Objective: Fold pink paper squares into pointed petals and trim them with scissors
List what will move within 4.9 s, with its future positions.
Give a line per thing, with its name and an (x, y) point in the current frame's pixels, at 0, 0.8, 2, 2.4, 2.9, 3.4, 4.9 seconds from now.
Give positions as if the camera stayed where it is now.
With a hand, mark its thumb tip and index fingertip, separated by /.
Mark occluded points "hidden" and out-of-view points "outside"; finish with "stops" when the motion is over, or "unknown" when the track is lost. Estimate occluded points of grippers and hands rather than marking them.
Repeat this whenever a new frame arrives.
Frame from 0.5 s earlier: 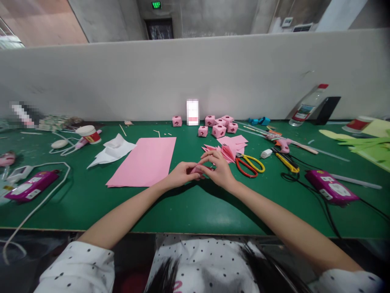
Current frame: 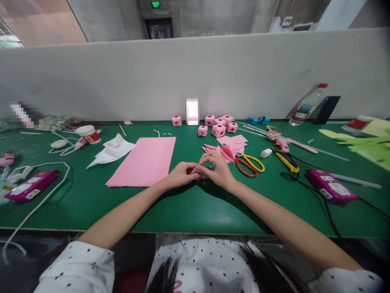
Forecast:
small pink paper square: (197, 170) (197, 169) (195, 159) stops
left hand: (201, 178)/(205, 173) (201, 171)/(198, 174) (200, 164)/(200, 159) (202, 164)/(201, 161) (201, 164)/(201, 160) (201, 164)/(201, 161) (201, 167)/(201, 164)
right hand: (198, 167)/(200, 167) (198, 165)/(200, 167) (199, 165)/(200, 161) (199, 164)/(203, 167) (202, 161)/(204, 165) stops

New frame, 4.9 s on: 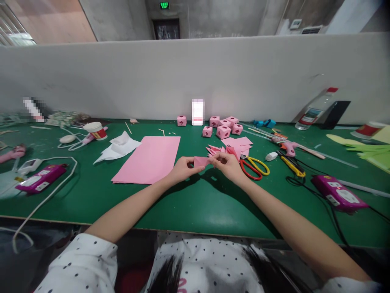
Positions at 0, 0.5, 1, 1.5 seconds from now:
right hand: (208, 160)/(210, 163) (205, 168)/(206, 170) (202, 171)/(206, 174) (203, 166)/(205, 171)

